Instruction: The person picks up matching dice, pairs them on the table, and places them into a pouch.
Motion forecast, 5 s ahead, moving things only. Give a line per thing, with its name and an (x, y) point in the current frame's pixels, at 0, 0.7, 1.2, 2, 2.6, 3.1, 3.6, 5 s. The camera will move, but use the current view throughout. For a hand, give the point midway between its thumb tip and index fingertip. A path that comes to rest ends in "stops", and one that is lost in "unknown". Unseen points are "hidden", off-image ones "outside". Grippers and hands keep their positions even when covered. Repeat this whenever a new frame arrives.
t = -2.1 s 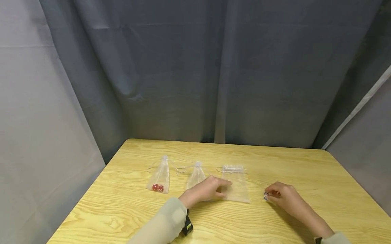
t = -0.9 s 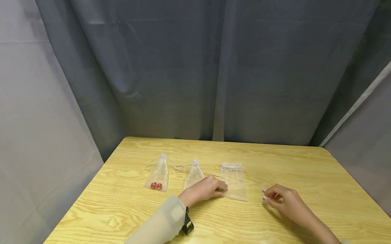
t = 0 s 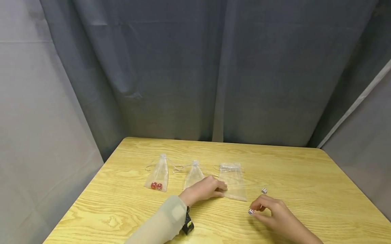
white die with red and blue pips: (251, 211) (233, 219) (231, 229) stops
white die with red and blue pips: (264, 190) (264, 190) (264, 190) (264, 190) (264, 191) (264, 191) (266, 192) (245, 225)
right hand: (254, 210) (236, 218) (233, 228) (244, 213) (264, 195) (265, 189) (267, 191) (246, 224)

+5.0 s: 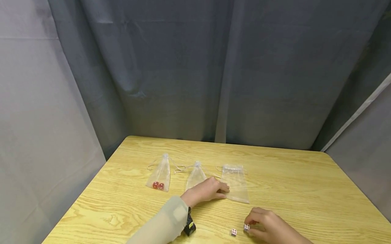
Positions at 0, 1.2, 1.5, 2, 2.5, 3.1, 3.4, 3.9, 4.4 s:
sheer white drawstring pouch: (235, 184) (236, 188) (236, 186) (236, 187) (237, 192) (234, 199) (233, 197) (230, 194) (228, 195)
left hand: (233, 192) (232, 189) (230, 184) (228, 179) (229, 187) (224, 201) (223, 198) (219, 172) (224, 185)
right hand: (248, 227) (251, 224) (253, 218) (253, 209) (253, 195) (246, 186) (246, 181) (242, 186) (240, 191)

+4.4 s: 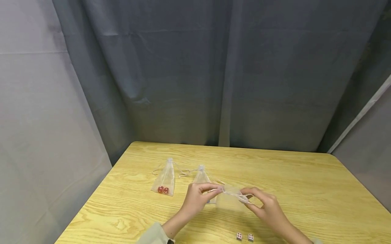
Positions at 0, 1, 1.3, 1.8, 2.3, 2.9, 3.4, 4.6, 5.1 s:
white die with red and blue pips: (250, 237) (250, 237) (250, 237) (250, 237) (250, 237) (250, 237) (251, 236) (238, 215) (227, 208)
sheer white drawstring pouch: (232, 197) (236, 205) (237, 203) (237, 206) (240, 206) (240, 207) (239, 207) (243, 212) (239, 208)
left hand: (228, 187) (231, 202) (230, 202) (234, 203) (233, 202) (232, 201) (232, 201) (238, 204) (234, 200)
right hand: (244, 194) (252, 207) (255, 206) (251, 204) (262, 201) (255, 226) (252, 236) (257, 210) (267, 213)

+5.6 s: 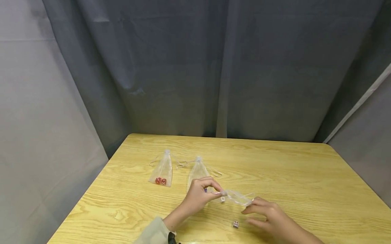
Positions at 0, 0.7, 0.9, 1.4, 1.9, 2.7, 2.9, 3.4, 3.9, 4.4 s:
white die with red and blue pips: (236, 224) (236, 224) (241, 222) (253, 212) (247, 205) (235, 200) (235, 201) (235, 202) (234, 203) (229, 209)
white die with red and blue pips: (223, 199) (222, 202) (221, 202) (222, 202) (224, 202) (229, 202) (228, 202) (227, 202) (227, 203) (222, 211)
sheer white drawstring pouch: (235, 198) (234, 200) (235, 200) (236, 202) (236, 201) (239, 203) (236, 203) (230, 200) (230, 199) (224, 201)
left hand: (229, 191) (229, 195) (229, 195) (230, 196) (231, 196) (233, 195) (230, 194) (218, 187) (216, 198) (207, 189)
right hand: (248, 215) (238, 222) (243, 221) (257, 212) (251, 204) (255, 200) (251, 203) (248, 204) (253, 201) (263, 194)

